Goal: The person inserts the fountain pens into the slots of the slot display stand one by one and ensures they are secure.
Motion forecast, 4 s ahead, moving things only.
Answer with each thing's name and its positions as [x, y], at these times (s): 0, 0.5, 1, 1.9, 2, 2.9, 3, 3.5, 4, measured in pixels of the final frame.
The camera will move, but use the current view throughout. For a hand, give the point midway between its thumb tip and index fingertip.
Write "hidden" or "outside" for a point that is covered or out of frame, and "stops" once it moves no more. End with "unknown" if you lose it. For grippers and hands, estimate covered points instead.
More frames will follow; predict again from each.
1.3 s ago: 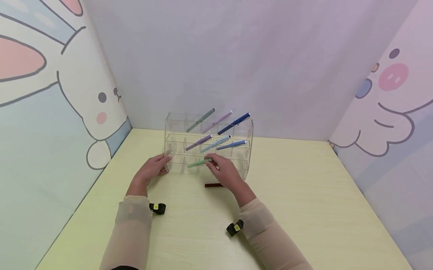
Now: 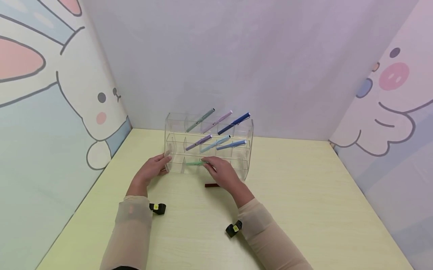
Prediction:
dark red fountain pen: [217, 185] [217, 185] [217, 185] [217, 185] [217, 185] [224, 187] [225, 187] [228, 187] [231, 187]
right hand: [201, 164] [213, 157] [232, 162] [232, 187] [232, 188] [240, 191] [240, 190] [240, 187] [239, 180]

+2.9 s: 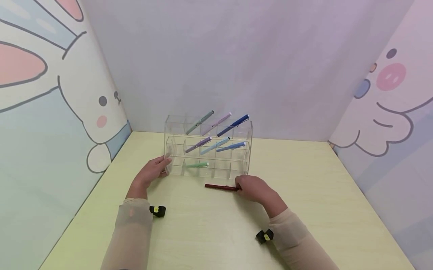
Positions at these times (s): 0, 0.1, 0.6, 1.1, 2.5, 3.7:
dark red fountain pen: [223, 187] [224, 187] [227, 187] [230, 187] [224, 159] [213, 166]
right hand: [240, 193] [240, 191] [239, 188] [239, 181] [232, 154] [222, 164]

